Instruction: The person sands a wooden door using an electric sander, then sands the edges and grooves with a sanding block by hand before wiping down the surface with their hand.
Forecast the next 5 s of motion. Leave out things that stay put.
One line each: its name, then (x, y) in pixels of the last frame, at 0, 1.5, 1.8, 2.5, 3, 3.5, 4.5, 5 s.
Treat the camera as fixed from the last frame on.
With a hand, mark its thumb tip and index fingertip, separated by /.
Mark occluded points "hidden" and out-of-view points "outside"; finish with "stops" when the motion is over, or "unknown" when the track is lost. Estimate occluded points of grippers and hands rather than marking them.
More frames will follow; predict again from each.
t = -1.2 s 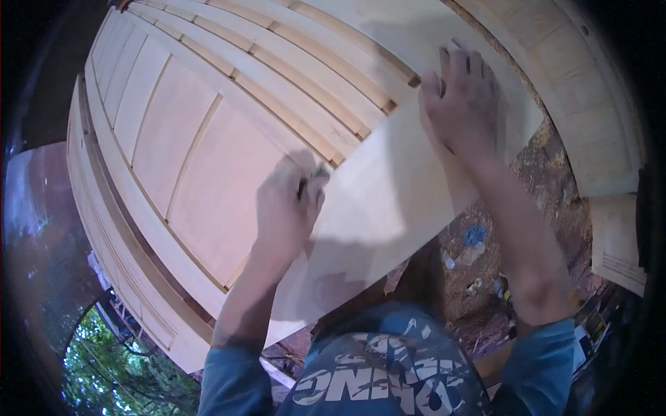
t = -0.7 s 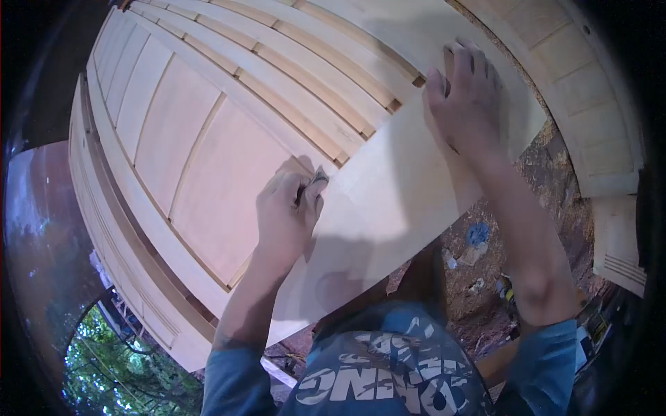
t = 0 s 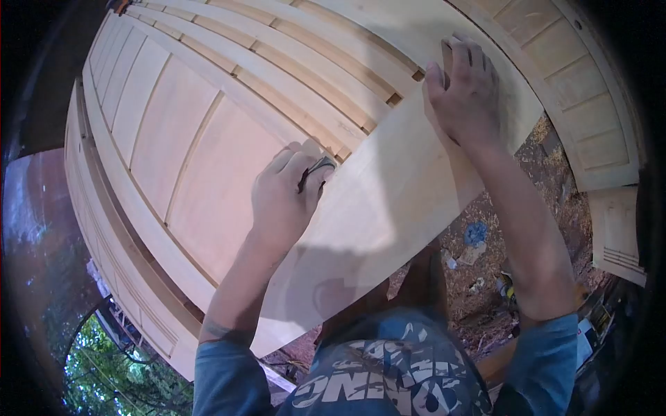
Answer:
folded grey sandpaper: (317, 170) (326, 159) (314, 176) (321, 166) (331, 172) (312, 161) (303, 170) (301, 169)
left hand: (324, 171)/(311, 172) (332, 161)/(319, 164) (314, 178)/(307, 177) (326, 156)/(318, 159) (332, 165)/(328, 167) (326, 160)/(321, 162) (313, 166)/(309, 168) (301, 166)/(301, 163)

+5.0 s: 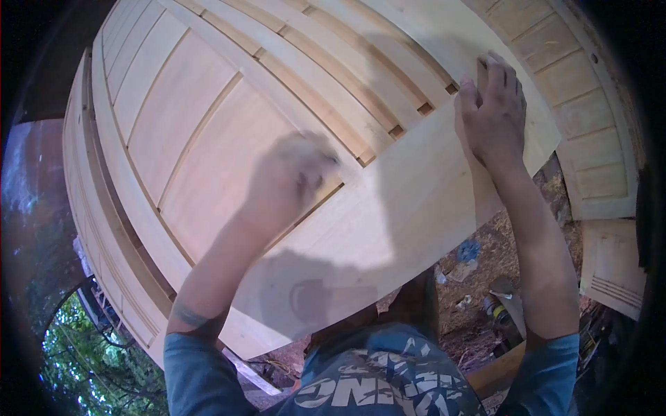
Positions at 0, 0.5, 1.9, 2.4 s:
folded grey sandpaper: (321, 166) (252, 267) (423, 194) (401, 183)
small brown sanding block: (483, 76) (484, 77) (519, 67) outside
left hand: (320, 164)/(321, 160) (239, 216)/(242, 234) (367, 180)/(386, 194) (350, 183)/(354, 186)
right hand: (469, 77)/(486, 57) (468, 80)/(484, 56) (527, 71)/(510, 56) outside

